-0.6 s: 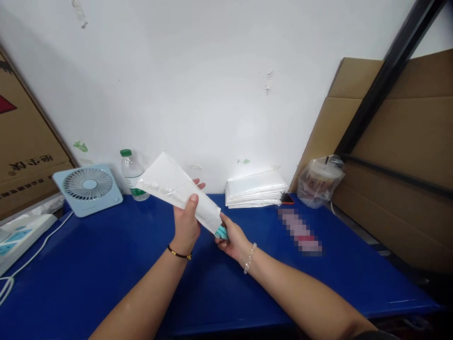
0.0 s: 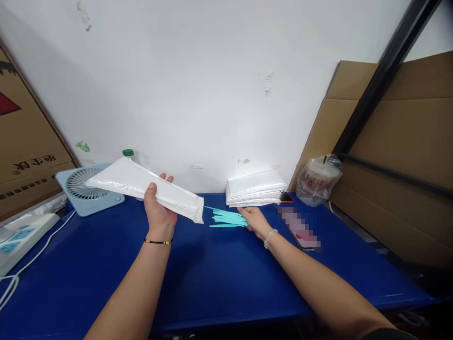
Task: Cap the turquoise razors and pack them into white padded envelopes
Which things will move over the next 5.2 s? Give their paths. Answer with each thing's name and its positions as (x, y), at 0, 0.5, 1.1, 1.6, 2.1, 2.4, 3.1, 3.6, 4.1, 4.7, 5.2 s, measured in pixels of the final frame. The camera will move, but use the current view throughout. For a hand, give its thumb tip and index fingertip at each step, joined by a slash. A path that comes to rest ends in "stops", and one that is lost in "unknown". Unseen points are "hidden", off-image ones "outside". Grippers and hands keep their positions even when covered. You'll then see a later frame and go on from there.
white padded envelope: (147, 188) (186, 183) (175, 176) (153, 228) stops
bunch of turquoise razors: (229, 219) (228, 226) (237, 243) stops
turquoise razor: hidden hidden hidden hidden hidden hidden hidden hidden (231, 232) (227, 217) (231, 217)
left hand: (152, 184)/(159, 176) (204, 193)/(198, 180) (182, 195)/(168, 174) (216, 220)/(214, 205) (228, 227)/(229, 226) (224, 221)/(225, 223) (226, 227)/(222, 229) (220, 224)/(218, 223) (221, 231)/(216, 232) (214, 218)/(211, 218) (225, 228)/(222, 230)
right hand: (238, 207)/(244, 218) (236, 214)/(239, 223) (246, 215)/(243, 215) (250, 221)/(242, 217) (248, 221)/(244, 218) (244, 222)/(244, 222) (246, 230)/(247, 230) (249, 223)/(249, 224) (249, 233)/(247, 233) (248, 218)/(248, 219) (242, 232)/(245, 231)

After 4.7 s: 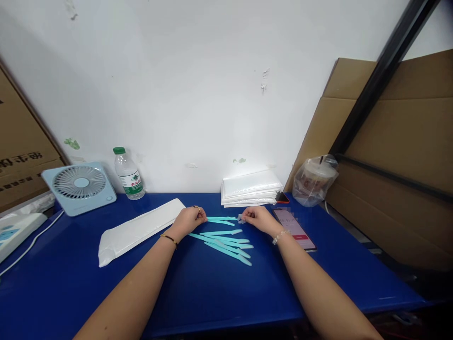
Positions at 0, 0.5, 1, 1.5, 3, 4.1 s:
turquoise razor: (222, 232) (224, 229) (217, 215) (219, 213) hidden hidden
left hand: (207, 219)/(205, 219) (218, 230)/(215, 232) (213, 223)/(211, 221) (218, 223)/(216, 225) (222, 229)/(220, 229) (220, 229)/(217, 232)
right hand: (242, 219)/(242, 220) (236, 233)/(239, 232) (243, 235)/(244, 232) (239, 225)/(240, 225) (243, 247)/(243, 242) (241, 232)/(241, 234)

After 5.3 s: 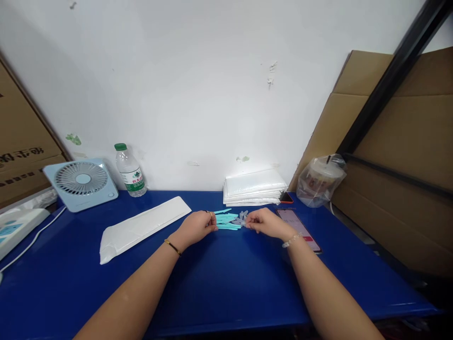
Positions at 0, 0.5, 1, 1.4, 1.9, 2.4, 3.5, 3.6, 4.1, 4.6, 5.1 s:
turquoise razor: hidden hidden hidden hidden (221, 213) (224, 214) (222, 238) stops
left hand: (218, 227)/(214, 229) (215, 218)/(213, 220) (214, 217)/(215, 220) (214, 217)/(216, 218) (214, 216)/(215, 218) (216, 217)/(216, 219) (217, 228)/(215, 229) (217, 228)/(214, 229) (213, 221)/(210, 222) (213, 221)/(210, 222) (217, 229)/(213, 231)
right hand: (247, 225)/(247, 229) (244, 223)/(238, 221) (243, 222)/(239, 221) (244, 211)/(241, 208) (243, 206)/(240, 209) (240, 208)/(236, 210) (242, 219)/(242, 222) (244, 219)/(243, 221) (246, 216)/(245, 217) (245, 216)/(245, 217) (237, 226)/(237, 224)

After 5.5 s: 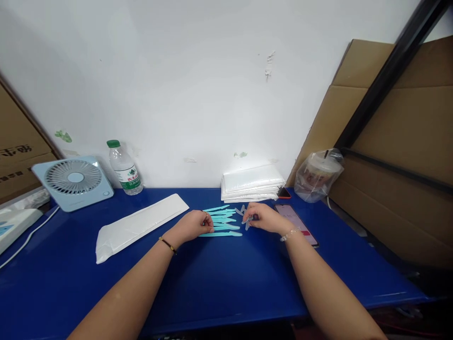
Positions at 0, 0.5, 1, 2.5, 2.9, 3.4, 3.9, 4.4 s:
left hand: (214, 230)/(211, 231) (215, 232)/(211, 233) (214, 222)/(212, 224) (210, 225)/(210, 225) (209, 223)/(208, 225) (213, 226)/(211, 228) (211, 221)/(212, 220) (212, 224)/(210, 226)
right hand: (248, 223)/(244, 223) (246, 221)/(247, 221) (241, 226)/(228, 220) (242, 219)/(245, 220) (242, 221)/(246, 224) (238, 226)/(240, 228) (247, 221)/(244, 222) (244, 213)/(241, 210)

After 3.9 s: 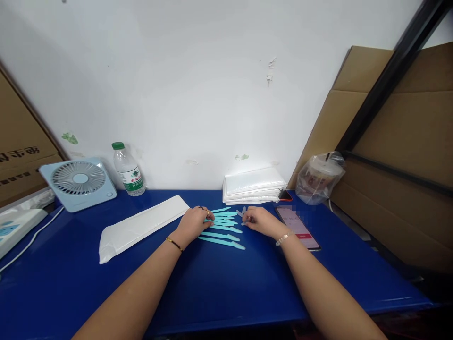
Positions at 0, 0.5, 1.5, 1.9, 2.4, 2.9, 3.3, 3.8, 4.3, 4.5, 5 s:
left hand: (212, 223)/(213, 222) (213, 226)/(211, 228) (213, 221)/(210, 222) (217, 222)/(214, 224) (215, 222)/(215, 221) (212, 222)/(210, 226) (212, 223)/(207, 229) (214, 224)/(211, 229) (215, 219)/(216, 218) (216, 219)/(214, 221) (217, 218)/(214, 222)
right hand: (249, 224)/(245, 224) (245, 215)/(242, 212) (240, 217)/(239, 215) (235, 222)/(235, 220) (252, 218)/(253, 218) (250, 227)/(248, 225) (248, 229)/(243, 226) (237, 226)/(235, 228) (248, 217)/(243, 217) (246, 218)/(243, 220) (242, 221)/(241, 221)

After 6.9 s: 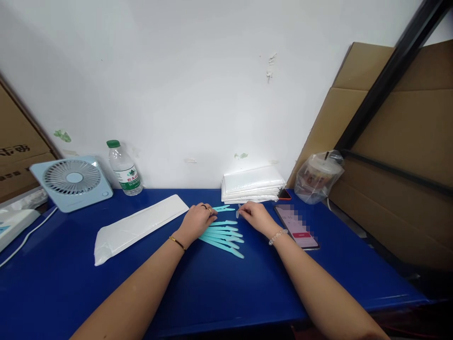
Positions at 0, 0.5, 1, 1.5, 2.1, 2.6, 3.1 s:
turquoise razor: hidden (221, 210) (223, 217) stops
turquoise razor: hidden (216, 206) (216, 206) (216, 206) (219, 209) (221, 212) (224, 213)

